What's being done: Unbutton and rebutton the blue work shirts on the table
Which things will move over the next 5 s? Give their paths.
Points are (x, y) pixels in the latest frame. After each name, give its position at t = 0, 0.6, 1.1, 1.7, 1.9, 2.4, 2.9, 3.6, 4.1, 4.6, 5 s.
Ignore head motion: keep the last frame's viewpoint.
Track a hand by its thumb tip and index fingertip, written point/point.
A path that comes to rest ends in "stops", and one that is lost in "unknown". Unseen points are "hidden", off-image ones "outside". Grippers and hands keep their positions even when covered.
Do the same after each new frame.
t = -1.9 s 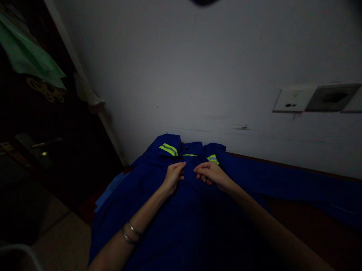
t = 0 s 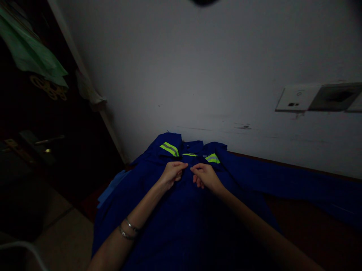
left hand: (189, 165)/(185, 169) (187, 165)/(180, 169) (188, 164)/(183, 168) (185, 170)/(192, 166) (183, 170)/(193, 164) (184, 171)/(195, 166) (184, 170)/(191, 161) (190, 169)/(193, 166) (190, 170)/(193, 169) (189, 166)/(189, 170) (191, 168)/(190, 172)
right hand: (190, 168)/(191, 170) (190, 167)/(190, 169) (191, 169)/(192, 170) (194, 167)/(194, 166) (192, 169)/(193, 164) (193, 172)/(194, 167) (194, 177)/(191, 169) (195, 175)/(193, 169) stops

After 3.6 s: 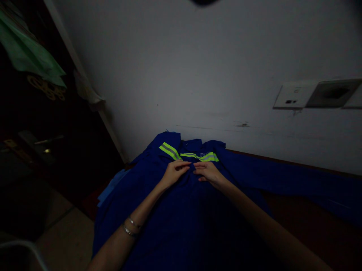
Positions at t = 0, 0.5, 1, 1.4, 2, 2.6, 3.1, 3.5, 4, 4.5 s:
blue work shirt with reflective stripes: (187, 203) (187, 203) (187, 203) (187, 203) (188, 204) (188, 207) (187, 216) (187, 214) (188, 213) (188, 211)
left hand: (189, 167)/(191, 164) (189, 168)/(192, 167) (188, 165)/(188, 169) (190, 166)/(189, 170) (186, 164)/(184, 166) (188, 171)/(184, 175) (189, 198)/(186, 197) (186, 205)/(189, 196) (190, 187)/(188, 185) (190, 178)/(184, 184)
right hand: (194, 173)/(192, 167) (193, 171)/(192, 165) (193, 172)/(190, 165) (194, 172)/(191, 165) (193, 170)/(194, 162) (198, 162)/(200, 156) (195, 173)/(191, 171) (200, 194)/(196, 186) (202, 177)/(197, 178) (197, 177)/(193, 174)

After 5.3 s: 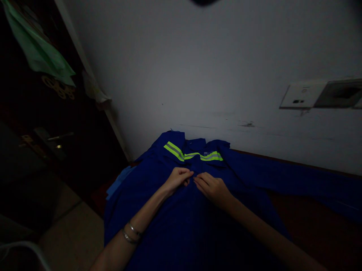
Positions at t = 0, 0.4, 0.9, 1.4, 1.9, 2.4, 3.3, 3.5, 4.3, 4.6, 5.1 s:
left hand: (195, 172)/(191, 180) (194, 172)/(190, 179) (194, 171)/(190, 179) (193, 171)/(192, 180) (191, 176)/(195, 176) (190, 181)/(194, 177) (193, 181)/(195, 180) (193, 180)/(195, 180) (180, 180)/(184, 180) (188, 181)/(189, 183) (191, 168)/(190, 169)
right hand: (198, 183)/(195, 180) (198, 185)/(194, 182) (197, 182)/(196, 181) (196, 180)/(194, 177) (197, 181)/(196, 176) (197, 181)/(197, 181) (197, 182)/(197, 185) (197, 181)/(199, 186) (203, 173)/(206, 171) (204, 166)/(207, 165) (209, 140)/(210, 137)

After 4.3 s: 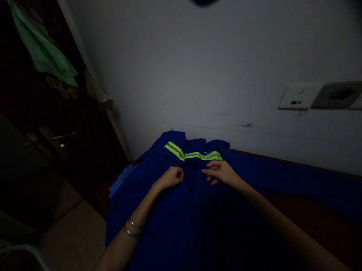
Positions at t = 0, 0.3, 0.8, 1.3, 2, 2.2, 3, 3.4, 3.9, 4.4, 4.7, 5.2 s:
blue work shirt with reflective stripes: (193, 205) (194, 206) (193, 205) (190, 198) (193, 195) stops
left hand: (181, 179)/(184, 178) (188, 179)/(189, 181) (192, 166)/(190, 167) unknown
right hand: (203, 171)/(206, 169) (204, 165)/(207, 164) (209, 139)/(209, 137) (204, 162)/(201, 161) (201, 168)/(196, 166) (201, 168)/(197, 165) (201, 170)/(197, 168) (200, 170)/(197, 168) (202, 166)/(198, 164) (200, 166)/(199, 165) (200, 164)/(201, 160) (201, 163)/(202, 159)

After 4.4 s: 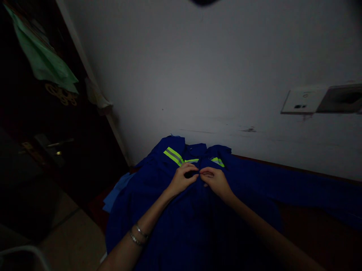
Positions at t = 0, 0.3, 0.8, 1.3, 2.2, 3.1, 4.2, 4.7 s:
left hand: (198, 175)/(200, 171) (198, 177)/(200, 172) (198, 176)/(198, 172) (197, 175)/(199, 175) (190, 170)/(191, 167) (208, 186)/(200, 187) (197, 171)/(191, 176) (196, 170)/(191, 177)
right hand: (200, 176)/(199, 174) (201, 173)/(201, 168) (201, 173)/(202, 168) (200, 173)/(201, 173) (212, 162)/(210, 163) (207, 165)/(204, 162) (201, 180)/(198, 178) (203, 179)/(196, 177)

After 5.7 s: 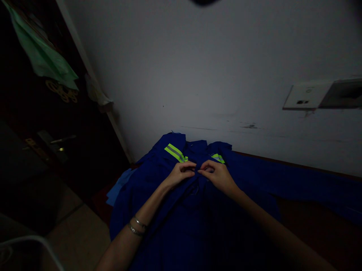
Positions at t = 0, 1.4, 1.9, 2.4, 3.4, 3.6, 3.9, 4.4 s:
blue work shirt with reflective stripes: (195, 206) (194, 206) (192, 209) (188, 200) (185, 187) (190, 187) (195, 182) (195, 177)
left hand: (196, 175)/(199, 168) (191, 185)/(196, 177) (167, 180)/(171, 178) (145, 168)/(150, 165) (152, 146)/(156, 147) (161, 130)/(167, 126) (201, 94)/(209, 85) (184, 91)/(186, 93)
right hand: (199, 171)/(201, 171) (212, 162)/(214, 160) (215, 165)/(215, 160) (179, 184)/(176, 186) (206, 130)/(200, 130) (211, 113)/(201, 116) (227, 74)/(205, 85) (231, 65)/(211, 56)

